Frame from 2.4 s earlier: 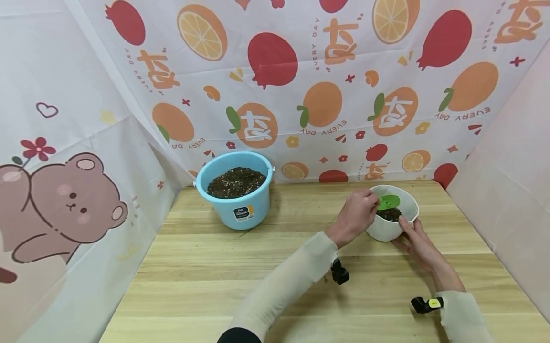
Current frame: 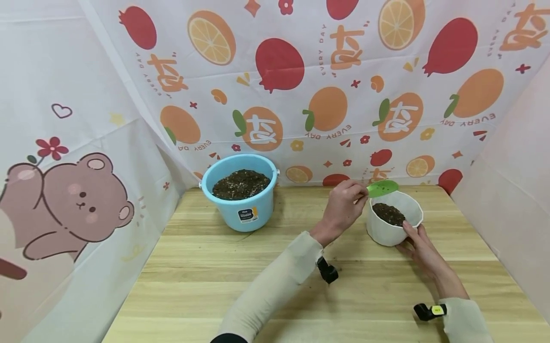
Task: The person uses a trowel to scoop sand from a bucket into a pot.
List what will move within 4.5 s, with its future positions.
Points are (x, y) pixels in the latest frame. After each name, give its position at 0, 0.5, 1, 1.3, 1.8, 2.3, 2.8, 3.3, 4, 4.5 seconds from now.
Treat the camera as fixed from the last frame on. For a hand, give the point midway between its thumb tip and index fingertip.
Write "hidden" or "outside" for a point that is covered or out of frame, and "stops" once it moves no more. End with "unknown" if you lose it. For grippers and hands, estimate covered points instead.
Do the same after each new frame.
green trowel with wooden handle: (376, 190) (367, 181) (355, 177) (344, 172) (332, 170) (320, 165) (309, 161) (293, 156) (275, 154) (264, 159)
left hand: (355, 196) (347, 188) (335, 183) (324, 179) (311, 176) (299, 170) (286, 166) (271, 162) (252, 161) (240, 166)

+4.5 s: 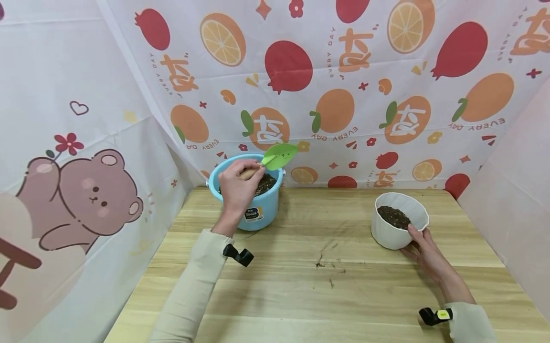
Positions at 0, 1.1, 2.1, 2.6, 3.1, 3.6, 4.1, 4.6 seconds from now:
green trowel with wooden handle: (272, 159) (247, 166) (235, 169) stops
left hand: (247, 165) (223, 172) (212, 173) stops

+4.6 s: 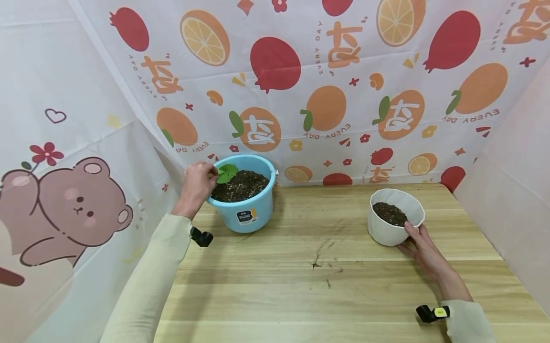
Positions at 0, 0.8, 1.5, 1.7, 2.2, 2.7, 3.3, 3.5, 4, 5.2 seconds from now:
green trowel with wooden handle: (223, 173) (224, 175) (227, 176) (228, 177) (229, 178) (233, 182) (234, 184) stops
left hand: (200, 174) (202, 176) (206, 176) (206, 176) (208, 178) (212, 181) stops

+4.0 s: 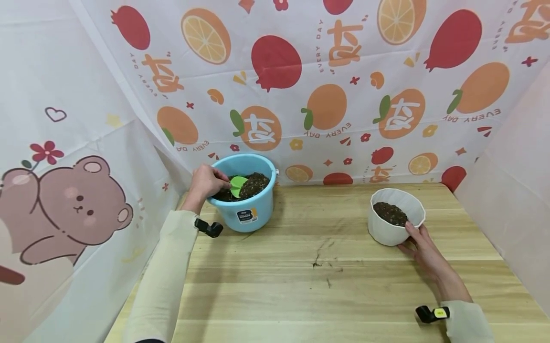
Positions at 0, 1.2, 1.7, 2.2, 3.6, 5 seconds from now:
green trowel with wooden handle: (235, 185) (235, 185) (235, 185) (235, 183) (235, 179) (232, 174)
left hand: (214, 183) (213, 183) (213, 182) (213, 181) (211, 177) (205, 174)

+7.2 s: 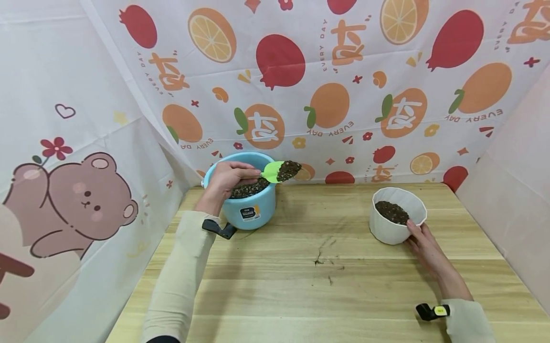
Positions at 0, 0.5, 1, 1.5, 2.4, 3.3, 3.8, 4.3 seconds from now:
green trowel with wooden handle: (270, 172) (284, 175) (295, 177) (308, 182) (326, 185) (339, 187) (346, 187) (353, 185)
left hand: (243, 170) (256, 173) (268, 175) (280, 179) (299, 181) (312, 182) (320, 182) (328, 182)

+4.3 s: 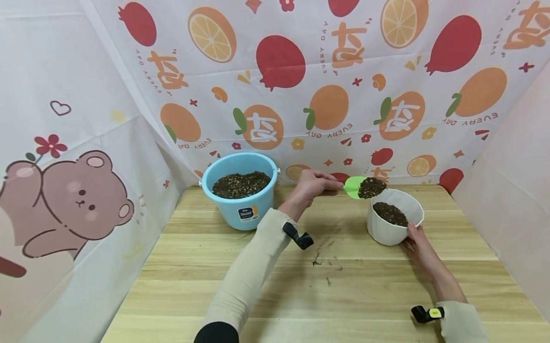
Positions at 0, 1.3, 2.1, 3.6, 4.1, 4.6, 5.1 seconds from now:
green trowel with wooden handle: (352, 187) (369, 193) (376, 198) (382, 203) (384, 205) stops
left hand: (328, 183) (346, 189) (353, 195) (362, 203) (365, 206) stops

